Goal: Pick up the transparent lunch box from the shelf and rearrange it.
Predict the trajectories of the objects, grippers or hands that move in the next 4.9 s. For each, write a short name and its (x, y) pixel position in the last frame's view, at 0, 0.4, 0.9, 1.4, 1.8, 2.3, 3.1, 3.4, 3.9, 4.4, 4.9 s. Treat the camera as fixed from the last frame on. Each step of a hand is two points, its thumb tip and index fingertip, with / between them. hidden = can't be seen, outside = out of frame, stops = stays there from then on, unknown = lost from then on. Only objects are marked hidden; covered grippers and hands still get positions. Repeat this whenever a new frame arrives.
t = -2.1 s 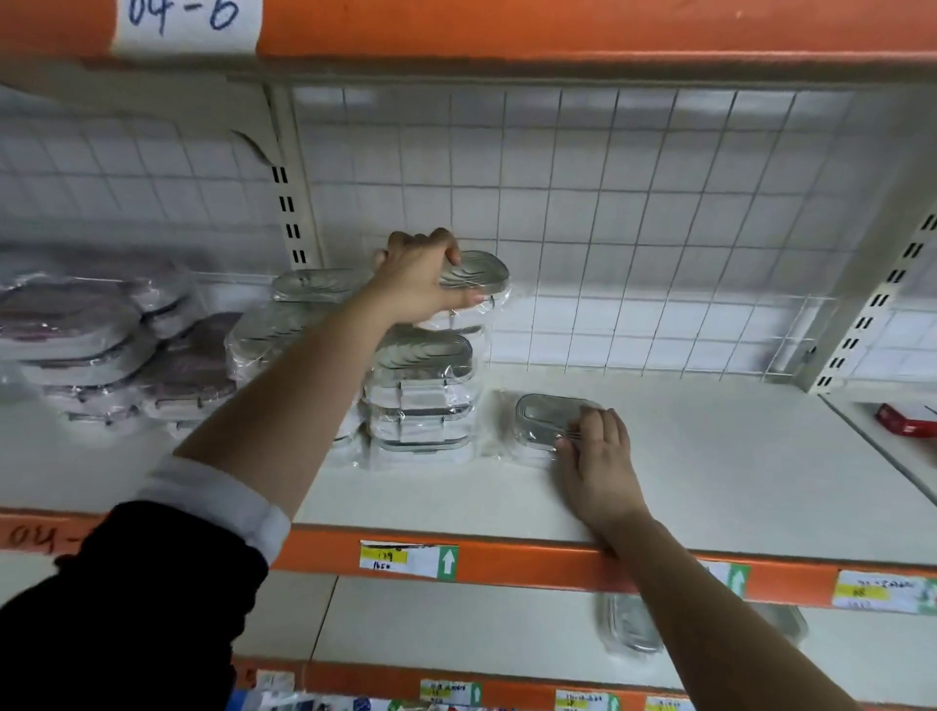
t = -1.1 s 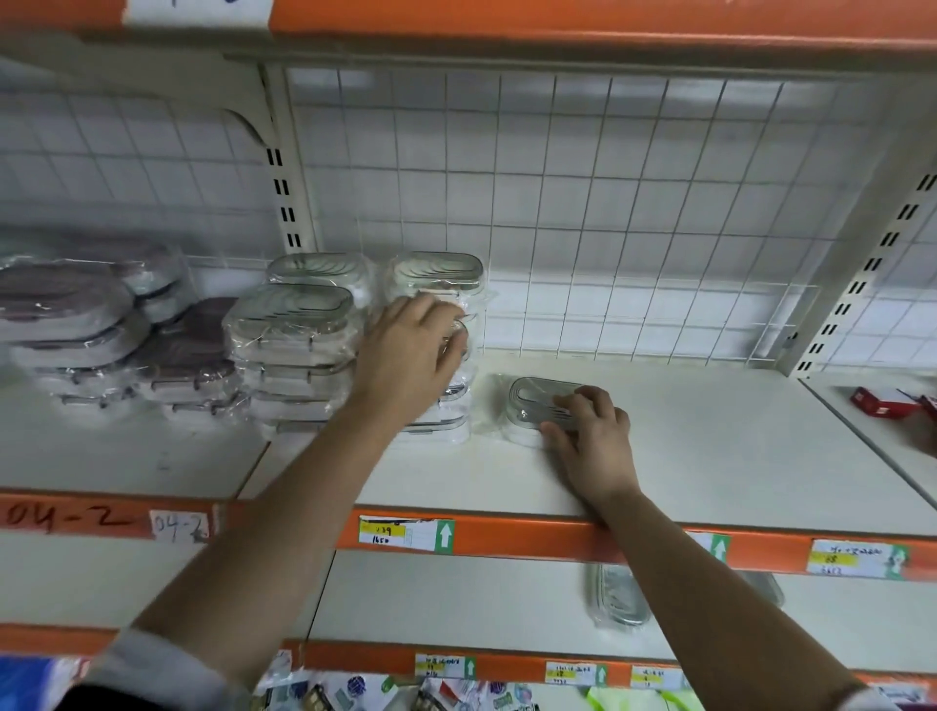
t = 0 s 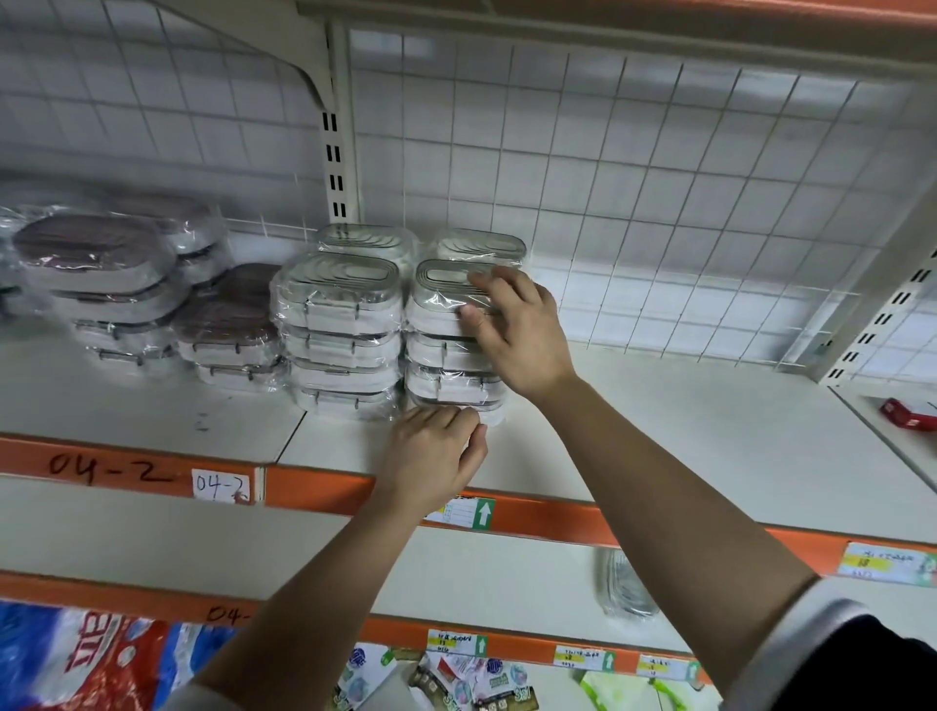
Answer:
small transparent lunch box: (630, 585) (630, 585) (630, 585) (630, 585) (630, 585) (634, 579) (722, 672) (758, 692) (661, 546) (581, 412) (564, 363)
small transparent lunch box: (777, 593) (777, 593) (777, 593) (777, 593) (777, 593) (761, 582) (927, 707) outside (852, 580) (717, 449) (685, 417)
left hand: (474, 419)/(463, 438) (489, 422)/(477, 436) (701, 578)/(678, 582) (741, 696)/(722, 678) (677, 629)/(661, 590) (655, 613)/(635, 585) outside/(719, 680) outside/(748, 692) (696, 610)/(648, 543) (577, 442)/(598, 407) (550, 375)/(567, 354)
right hand: (466, 306)/(472, 277) (562, 348)/(570, 319) (808, 528)/(798, 507) (855, 698)/(845, 670) (776, 637)/(783, 606) (728, 592)/(751, 576) outside/(914, 702) outside (877, 604)/(862, 559) (743, 482)/(732, 453) (684, 437)/(707, 425)

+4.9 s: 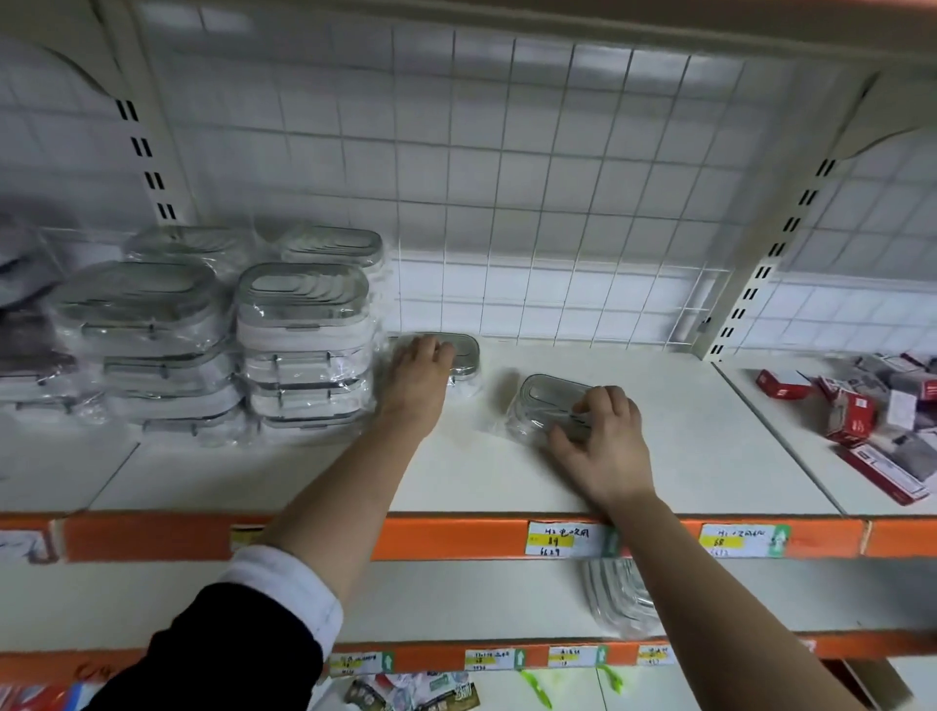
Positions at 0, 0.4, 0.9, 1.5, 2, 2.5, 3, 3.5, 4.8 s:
small transparent lunch box: (553, 410) (551, 407) (543, 381) (424, 335) (434, 333) stops
small transparent lunch box: (625, 586) (625, 586) (625, 586) (625, 586) (625, 586) (625, 586) (625, 586) (636, 566) (771, 673)
left hand: (424, 377)/(443, 352) (435, 379)/(439, 356) (428, 436)/(428, 421) (411, 450)/(407, 451) (417, 454)/(414, 452) (604, 596)/(595, 564) (641, 677)/(616, 649) (597, 621)/(585, 602) (671, 659)/(637, 593)
right hand: (554, 431)/(577, 416) (549, 431)/(566, 403) (535, 404)/(554, 383) (426, 346)/(437, 327) (500, 376)/(511, 348) (714, 530)/(707, 500) (704, 640)/(702, 607) (622, 583)/(636, 555) (743, 697)/(767, 676)

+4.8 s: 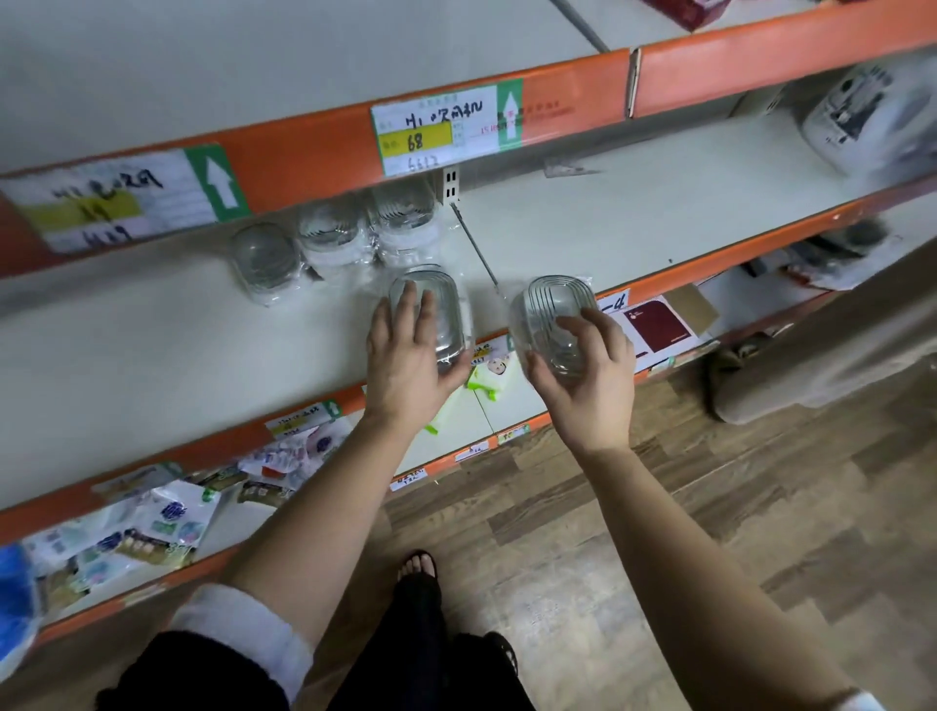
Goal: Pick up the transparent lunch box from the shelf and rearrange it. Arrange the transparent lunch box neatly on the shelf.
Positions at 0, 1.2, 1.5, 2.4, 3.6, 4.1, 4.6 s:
small transparent lunch box: (430, 314) outside outside outside outside stops
small transparent lunch box: (561, 323) (287, 33) (176, 5) outside outside outside outside
left hand: (465, 351)/(423, 298) outside outside outside outside outside (202, 339)/(204, 307)
right hand: (532, 356)/(557, 328) (275, 111)/(301, 47) (198, 40)/outside (149, 43)/outside outside outside (450, 245)/(450, 213)

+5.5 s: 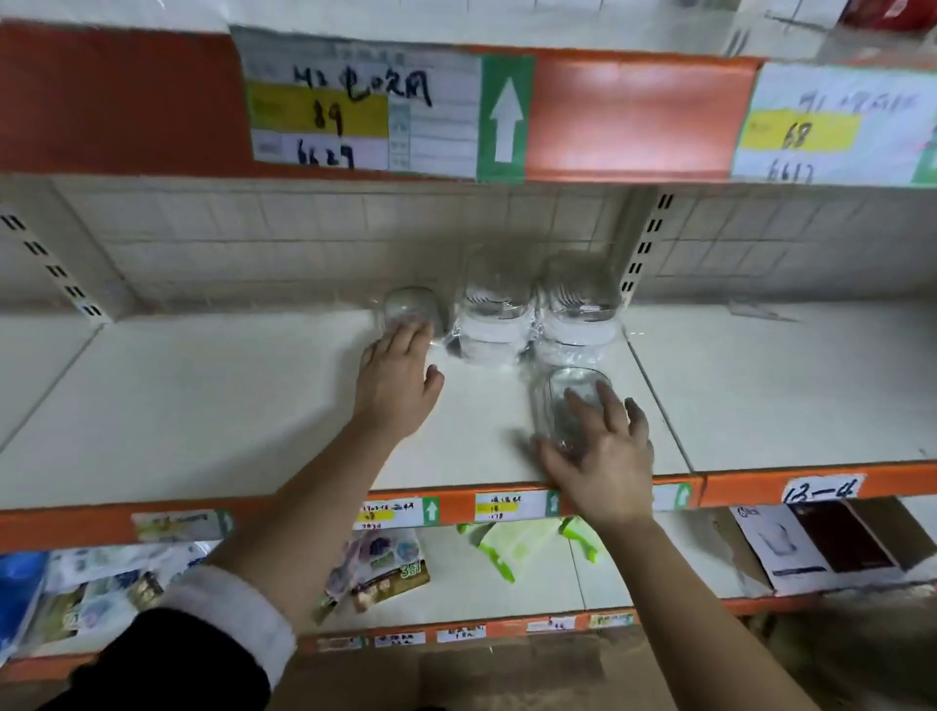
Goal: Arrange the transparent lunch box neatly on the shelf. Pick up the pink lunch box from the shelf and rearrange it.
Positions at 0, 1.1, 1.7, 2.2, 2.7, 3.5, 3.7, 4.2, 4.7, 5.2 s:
small transparent lunch box: (413, 314) (384, 419) hidden outside outside outside outside outside outside outside
small transparent lunch box: (574, 409) (645, 460) outside outside outside outside outside outside outside outside
left hand: (431, 368)/(423, 328) (415, 477)/(373, 469) unknown
right hand: (536, 440)/(568, 392) (609, 516)/(649, 459) unknown

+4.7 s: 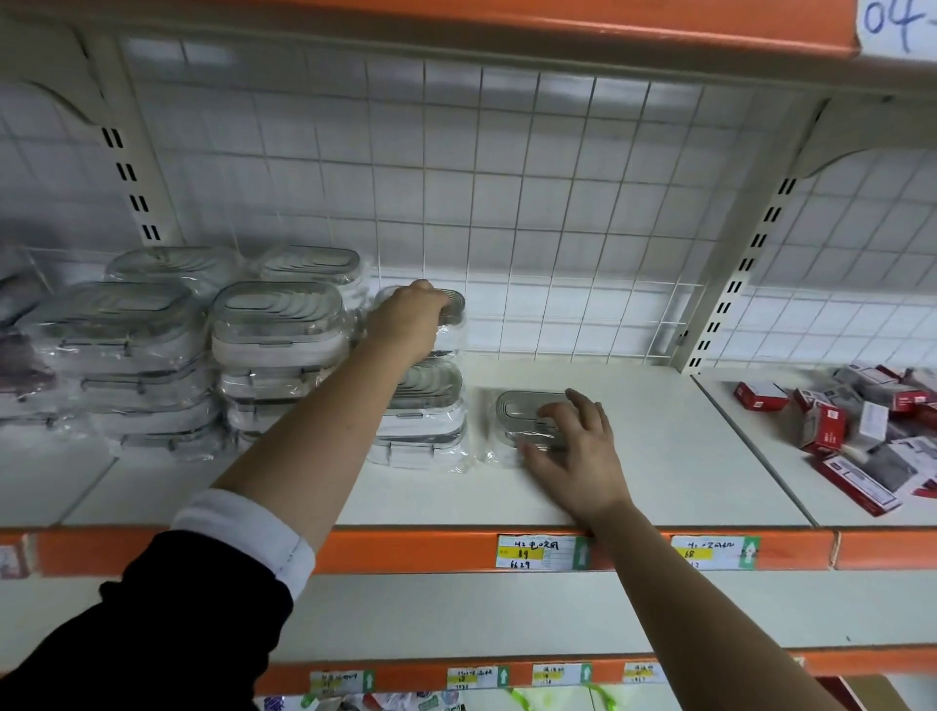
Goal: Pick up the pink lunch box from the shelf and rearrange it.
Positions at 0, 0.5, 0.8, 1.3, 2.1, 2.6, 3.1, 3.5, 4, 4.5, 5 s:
small transparent lunch box: (531, 427) (533, 426) (517, 394) (461, 351) (399, 366) stops
left hand: (419, 320)/(447, 302) (441, 359)/(447, 328) (411, 407)/(415, 387) (358, 441)/(352, 448) (356, 448)/(349, 459) (404, 471)/(396, 482) (588, 618)/(572, 617) outside/(619, 706) (577, 610)/(567, 580) (571, 530)/(546, 497) (560, 551)/(547, 526)
right hand: (525, 445)/(539, 421) (524, 442)/(538, 420) (511, 410)/(529, 390) (455, 370)/(478, 346) (407, 383)/(414, 349) (466, 397)/(483, 357) (671, 564)/(671, 527) (720, 681)/(715, 649) (627, 621)/(630, 582) (592, 532)/(600, 503) (588, 543)/(604, 531)

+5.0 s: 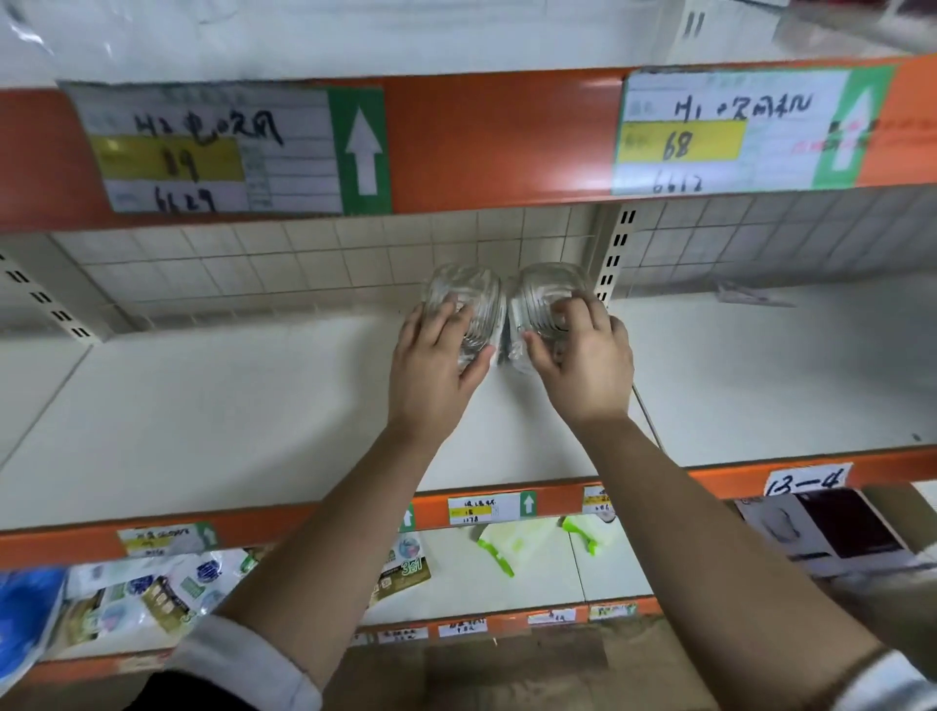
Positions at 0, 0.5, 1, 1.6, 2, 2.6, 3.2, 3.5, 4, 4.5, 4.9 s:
small transparent lunch box: (464, 311) (487, 450) hidden hidden hidden hidden outside outside outside stops
small transparent lunch box: (549, 311) (901, 505) hidden hidden hidden hidden hidden hidden hidden hidden hidden
left hand: (483, 346)/(463, 313) (512, 497)/(480, 424) unknown
right hand: (529, 333)/(557, 316) (603, 471)/(644, 433) unknown

